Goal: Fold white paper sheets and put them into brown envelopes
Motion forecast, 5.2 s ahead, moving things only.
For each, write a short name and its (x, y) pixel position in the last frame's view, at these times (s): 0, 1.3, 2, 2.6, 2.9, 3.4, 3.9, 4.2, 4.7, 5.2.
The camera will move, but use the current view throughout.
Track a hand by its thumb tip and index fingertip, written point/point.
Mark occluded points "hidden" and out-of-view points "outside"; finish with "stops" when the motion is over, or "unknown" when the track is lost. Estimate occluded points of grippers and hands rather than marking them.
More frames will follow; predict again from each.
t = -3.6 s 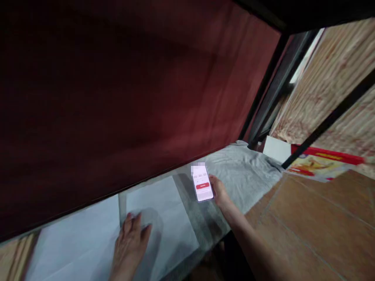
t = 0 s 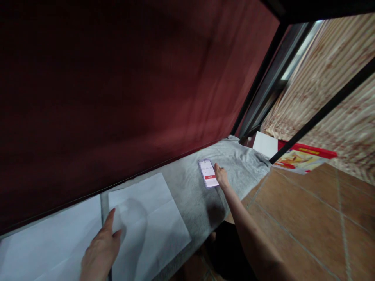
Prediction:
white paper sheet: (146, 228) (145, 227) (147, 223) (148, 223) (149, 224) (147, 223) (152, 218) (150, 219) (160, 226) (161, 228)
left hand: (118, 225)/(111, 212) (150, 218)/(150, 202) (154, 216)/(153, 200) (145, 222)/(141, 204) (156, 240)/(155, 216) (155, 267)/(167, 237) (159, 259)/(166, 239) (157, 279)/(163, 245) (124, 274)/(147, 241) outside/(154, 252)
right hand: (210, 168)/(215, 170) (154, 223)/(153, 206) (165, 215)/(164, 198) (172, 216)/(170, 200) (188, 221)/(175, 209) (195, 246)/(179, 224) (196, 226)/(175, 225) (190, 230)/(174, 231) (190, 236)/(178, 230) (195, 236)/(185, 233)

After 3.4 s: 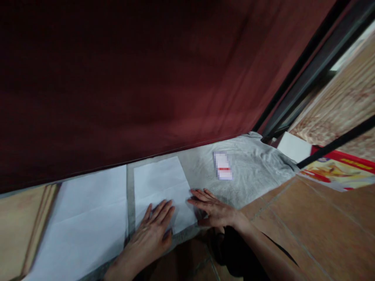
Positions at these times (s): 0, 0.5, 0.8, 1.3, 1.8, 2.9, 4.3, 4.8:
white paper sheet: (161, 195) (168, 190) (168, 191) (174, 199) (176, 200) (172, 183) (172, 190) (171, 183)
left hand: (164, 232)/(177, 211) (168, 227)/(176, 212) (165, 241)/(173, 216) (139, 229)/(159, 210) (144, 236)/(165, 219) (149, 203)/(150, 202) (149, 220)/(154, 215) (150, 201)/(151, 206)
right hand: (201, 226)/(188, 203) (204, 209)/(185, 203) (198, 211)/(184, 207) (198, 215)/(187, 207) (202, 216)/(193, 211) (194, 186)/(198, 190) (194, 198)/(194, 199) (193, 187)/(196, 193)

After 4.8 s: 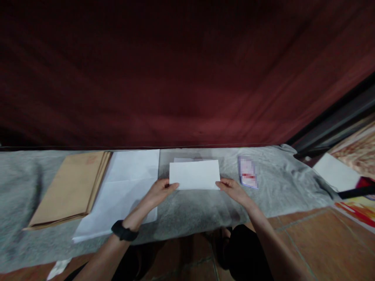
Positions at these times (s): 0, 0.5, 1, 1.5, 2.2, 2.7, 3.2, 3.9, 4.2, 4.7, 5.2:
left hand: (179, 185)/(177, 189) (176, 180)/(173, 188) (176, 178)/(173, 181) (183, 177)/(184, 166) (187, 179)/(183, 167) (180, 182)/(175, 170) (186, 189)/(189, 176) (182, 193)/(179, 178) (185, 195)/(185, 179) (188, 198)/(188, 181) (174, 184)/(173, 174)
right hand: (217, 184)/(218, 190) (217, 183)/(218, 190) (217, 182)/(217, 185) (195, 179)/(194, 168) (196, 178)/(198, 167) (210, 177)/(213, 167) (191, 193)/(191, 180) (208, 193)/(210, 179) (210, 190)/(212, 178) (198, 198)/(199, 183) (207, 191)/(210, 179)

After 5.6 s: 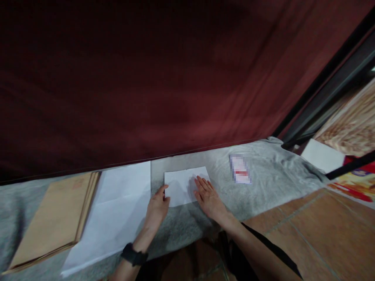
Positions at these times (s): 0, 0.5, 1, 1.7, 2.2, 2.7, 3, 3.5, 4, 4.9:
left hand: (166, 198)/(168, 187) (165, 198)/(167, 189) (191, 203)/(188, 190) (184, 204)/(177, 191) (183, 194)/(184, 181) (177, 192)/(171, 181) (175, 194)/(170, 181) (190, 205)/(189, 189) (192, 206)/(189, 190) (184, 189)/(183, 179)
right hand: (196, 193)/(195, 181) (186, 201)/(185, 188) (194, 201)/(190, 189) (204, 194)/(207, 181) (186, 192)/(185, 181) (198, 184)/(201, 173) (202, 184)/(206, 173) (192, 202)/(191, 187) (203, 197)/(206, 182) (190, 188)/(186, 181)

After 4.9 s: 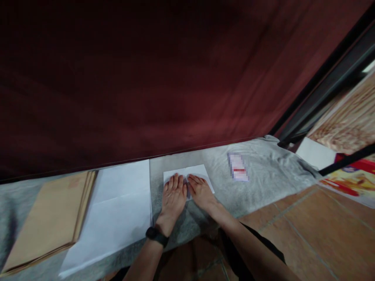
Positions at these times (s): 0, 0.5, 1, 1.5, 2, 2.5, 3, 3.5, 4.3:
left hand: (183, 187)/(182, 177) (182, 183)/(181, 173) (180, 190)/(172, 178) (190, 203)/(190, 188) (185, 203)/(177, 188) (187, 203)/(188, 188) (189, 203)/(180, 188) (188, 202)/(186, 186) (190, 207)/(179, 191)
right hand: (189, 186)/(186, 179) (186, 180)/(185, 171) (201, 182)/(203, 170) (193, 200)/(190, 187) (209, 187)/(209, 177) (193, 195)/(191, 183) (201, 192)/(203, 178) (197, 193)/(194, 179) (208, 193)/(209, 180)

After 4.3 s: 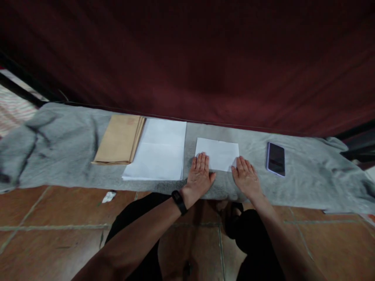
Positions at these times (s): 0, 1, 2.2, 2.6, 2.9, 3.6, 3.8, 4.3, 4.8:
left hand: (214, 173)/(208, 157) (213, 171)/(209, 157) (213, 156)/(218, 156) (223, 169)/(225, 172) (212, 164)/(213, 153) (212, 166)/(213, 153) (208, 164)/(205, 152) (213, 162)/(215, 149) (213, 158)/(216, 147)

